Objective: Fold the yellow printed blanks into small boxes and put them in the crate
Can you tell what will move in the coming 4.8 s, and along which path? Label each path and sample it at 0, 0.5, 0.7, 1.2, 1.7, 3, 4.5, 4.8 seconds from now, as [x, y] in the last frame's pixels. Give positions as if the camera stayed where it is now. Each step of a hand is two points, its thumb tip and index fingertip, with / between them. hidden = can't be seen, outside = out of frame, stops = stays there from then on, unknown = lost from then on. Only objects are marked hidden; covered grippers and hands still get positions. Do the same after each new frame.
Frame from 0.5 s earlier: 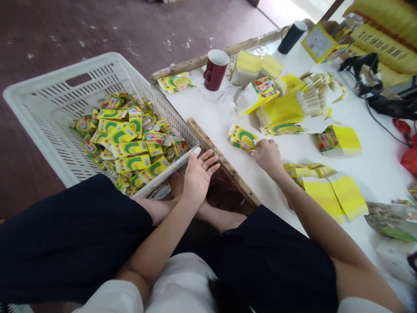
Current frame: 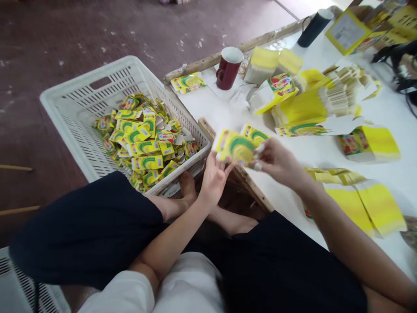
yellow printed carton: [236, 148] [217, 164] [226, 162] [233, 166] [231, 175] [226, 159] hidden hidden
yellow printed carton: hidden [254, 138] [254, 138] [254, 138] [254, 138] [254, 138] [215, 164] [221, 158]
left hand: [219, 167]/[226, 150] [218, 163]/[218, 156] [217, 159]/[212, 144] [243, 184]/[230, 158] [241, 184]/[230, 160] [228, 168]/[213, 150] [210, 157]/[216, 154] [207, 152]/[203, 146]
right hand: [248, 166]/[257, 156] [226, 177]/[231, 170] [245, 161]/[247, 161] [240, 174]/[248, 133] [234, 162]/[211, 166] [239, 166]/[245, 141] [221, 177]/[227, 167] [240, 166]/[234, 161]

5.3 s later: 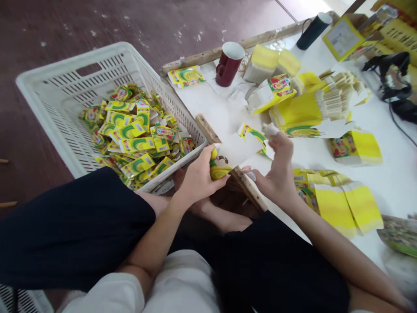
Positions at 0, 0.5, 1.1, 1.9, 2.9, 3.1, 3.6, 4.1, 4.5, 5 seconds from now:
yellow printed carton: [225, 163] [232, 171] [223, 164] [165, 143] stops
yellow printed carton: [253, 137] [253, 137] [253, 137] [255, 139] [204, 162] [208, 166] [220, 162] [226, 174] [235, 175] [229, 164]
left hand: [230, 178]/[222, 148] [228, 184]/[227, 157] [228, 176]/[220, 153] [185, 145]/[199, 145] [189, 157]/[208, 147] [199, 162]/[218, 151] [214, 164]/[213, 157] [242, 190]/[226, 153] [240, 186]/[232, 165] [225, 178]/[221, 155]
right hand: [237, 169]/[252, 135] [227, 178]/[217, 175] [236, 171]/[222, 161] [258, 149]/[266, 148] [217, 181]/[224, 173] [226, 181]/[228, 176] [221, 177]/[229, 168] [239, 176]/[229, 172] [229, 169]/[217, 156] [236, 170]/[223, 151]

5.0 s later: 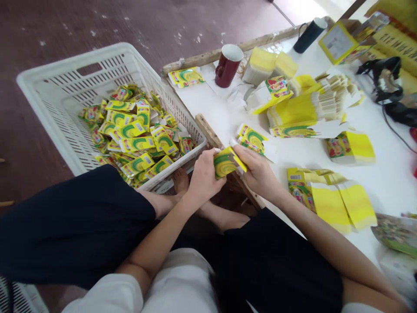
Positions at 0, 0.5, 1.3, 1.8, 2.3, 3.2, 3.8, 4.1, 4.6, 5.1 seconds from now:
yellow printed carton: [228, 162] [228, 169] [159, 140] stops
yellow printed carton: [252, 139] [252, 139] [251, 135] [205, 162] [220, 155] [229, 171] [229, 166] [220, 153] hidden hidden
yellow printed carton: hidden hidden hidden [251, 137] [251, 137] [251, 137] [251, 137] [251, 137] [252, 136] [203, 166]
left hand: [224, 176]/[220, 154] [231, 183]/[225, 161] [219, 165]/[221, 150] [203, 158]/[211, 154] [216, 158]/[201, 143] [228, 183]/[226, 154] [228, 181]/[223, 157] [228, 165]/[211, 144] [191, 144]/[195, 147] [202, 163]/[213, 152]
right hand: [235, 168]/[222, 149] [229, 180]/[226, 167] [253, 150]/[265, 146] [211, 186]/[219, 169] [237, 162]/[232, 163] [225, 178]/[214, 158] [235, 179]/[229, 170] [235, 167]/[243, 140] [256, 151]/[265, 146] [229, 181]/[225, 179]

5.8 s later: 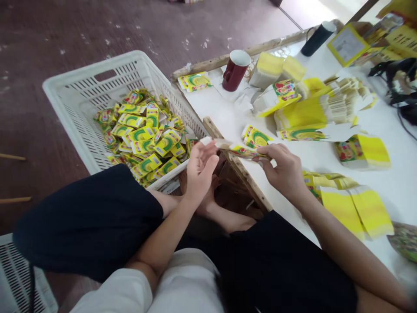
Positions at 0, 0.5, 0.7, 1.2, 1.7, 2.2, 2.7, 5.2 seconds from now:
yellow printed carton: [235, 150] [237, 167] [236, 168] [234, 172] [230, 165] [235, 166] [164, 136] hidden
left hand: [218, 155]/[212, 142] [247, 184]/[229, 152] [244, 184]/[230, 153] [234, 184]/[233, 160] [233, 176]/[228, 154] [236, 179]/[231, 158] [189, 146]/[197, 146] [190, 153]/[205, 150]
right hand: [256, 158]/[253, 160] [244, 166]/[239, 148] [239, 162]/[223, 165] [230, 174]/[220, 162] [241, 171]/[232, 152] [239, 175]/[238, 156] [261, 151]/[268, 147] [207, 185]/[214, 168]

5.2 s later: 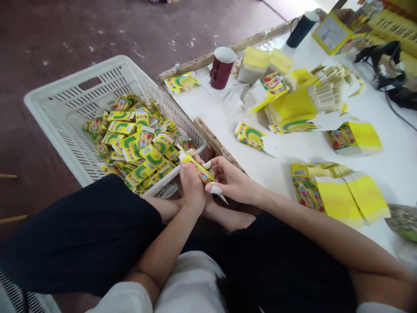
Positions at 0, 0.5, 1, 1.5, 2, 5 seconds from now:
yellow printed carton: [199, 170] [211, 161] [213, 168] [223, 169] [220, 160] hidden
yellow printed carton: [251, 136] [251, 136] [251, 136] [251, 136] [251, 136] [242, 133]
left hand: [180, 157]/[196, 152] [202, 150]/[207, 154] [227, 177]/[213, 147] [227, 177]/[219, 157] [221, 173]/[214, 152] unknown
right hand: [200, 188]/[206, 169] [216, 164]/[222, 164] [229, 170]/[219, 168] [225, 156]/[206, 159] [231, 159]/[222, 137] [244, 156]/[258, 148]

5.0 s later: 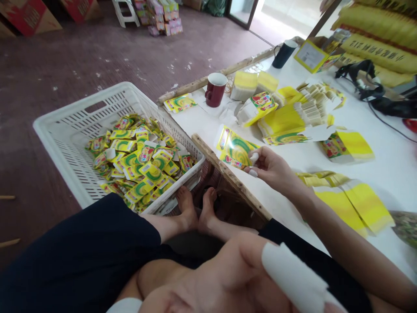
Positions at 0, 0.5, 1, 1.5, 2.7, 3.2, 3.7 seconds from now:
yellow printed carton: [237, 150] [228, 154] [206, 178] [200, 178] [234, 186] [230, 183] [222, 175]
right hand: [241, 171]/[254, 162] [236, 175]/[249, 166] [220, 196]/[227, 191] [211, 204]/[218, 189] [233, 176]/[215, 171] [226, 191]/[214, 168] [235, 180]/[222, 169]

